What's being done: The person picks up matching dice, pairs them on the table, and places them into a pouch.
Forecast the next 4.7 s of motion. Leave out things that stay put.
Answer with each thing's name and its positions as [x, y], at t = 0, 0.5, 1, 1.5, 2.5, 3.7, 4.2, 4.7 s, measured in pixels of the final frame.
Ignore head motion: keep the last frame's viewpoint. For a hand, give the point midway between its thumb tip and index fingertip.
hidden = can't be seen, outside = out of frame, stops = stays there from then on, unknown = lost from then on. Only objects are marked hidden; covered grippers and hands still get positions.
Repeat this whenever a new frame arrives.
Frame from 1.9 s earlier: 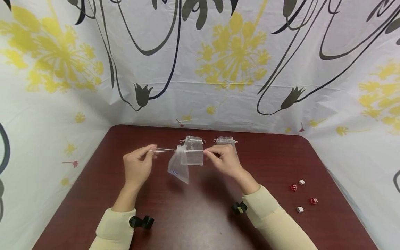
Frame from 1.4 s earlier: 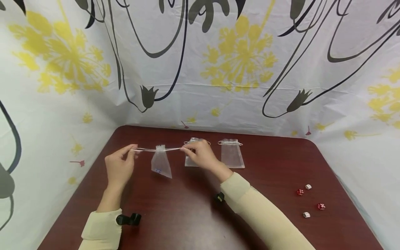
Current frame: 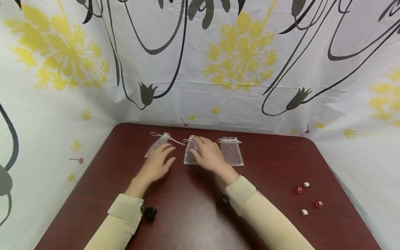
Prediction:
left hand: [178, 152] [196, 163] [197, 167] stops
right hand: [195, 144] [217, 153] [238, 159] [247, 161] [276, 170] [302, 187] stops

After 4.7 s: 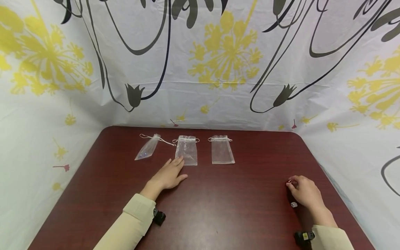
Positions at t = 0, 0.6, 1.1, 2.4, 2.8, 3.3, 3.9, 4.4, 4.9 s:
red die: [289, 181] [285, 174] [279, 166] [209, 171] [199, 184] [197, 190] stops
right hand: [291, 183] [287, 175] [280, 167] [211, 174] [200, 185] [199, 193] [207, 179] [221, 163] [231, 161]

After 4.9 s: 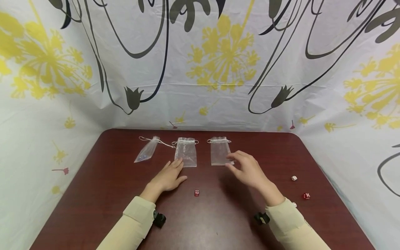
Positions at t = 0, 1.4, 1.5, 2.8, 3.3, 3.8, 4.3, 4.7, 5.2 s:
red die: [306, 196] [306, 196] [306, 196] [306, 195] [305, 195] [299, 186] [286, 176] [264, 172] [236, 171]
right hand: [229, 162] [309, 174] [313, 177] [308, 196] [308, 196] [303, 187] [289, 178] [267, 174] [238, 174]

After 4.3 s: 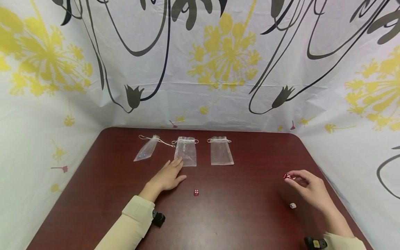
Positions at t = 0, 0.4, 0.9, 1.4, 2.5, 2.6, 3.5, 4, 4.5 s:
red die: [287, 176] [265, 172] [236, 171] [217, 176] [210, 190] stops
right hand: [290, 178] [267, 175] [238, 174] [219, 179] [212, 187] [213, 181] [200, 145] [202, 145] [207, 147]

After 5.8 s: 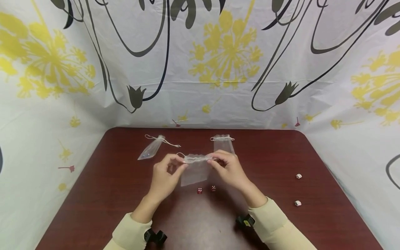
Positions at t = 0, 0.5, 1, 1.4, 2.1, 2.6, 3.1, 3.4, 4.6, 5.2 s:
sheer white drawstring pouch: [195, 170] [199, 165] [196, 172] [188, 172] [188, 164] [181, 164] [180, 166] [181, 167] [192, 169] [186, 169]
red die: [199, 190] [199, 190] [199, 190] [199, 190] [199, 190] [199, 190] [199, 190] [199, 189] [197, 155] [185, 180]
left hand: [189, 163] [191, 163] [188, 163] [188, 162] [179, 159] [173, 158] [173, 160] [173, 161] [187, 161] [188, 160]
right hand: [210, 160] [212, 159] [209, 161] [202, 162] [204, 163] [203, 179] [201, 190] [202, 192] [201, 158] [199, 157]

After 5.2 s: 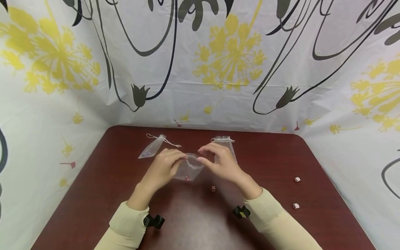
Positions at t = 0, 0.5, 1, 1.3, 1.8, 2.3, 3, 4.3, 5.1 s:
sheer white drawstring pouch: [189, 168] [189, 162] [190, 153] [190, 153] [190, 154] [190, 155] [194, 154] [196, 153] [190, 152]
red die: [187, 178] [191, 171] [193, 162] [192, 162] [192, 163] [191, 163] [196, 164] [202, 161] [193, 163]
red die: [213, 188] [213, 188] [213, 188] [213, 188] [214, 187] [214, 181] [204, 143] [195, 161] [189, 161]
left hand: [190, 159] [188, 154] [187, 145] [188, 143] [189, 145] [189, 145] [194, 145] [187, 140] [177, 142]
right hand: [202, 156] [214, 160] [220, 167] [219, 174] [214, 188] [216, 183] [206, 145] [214, 149] [211, 141]

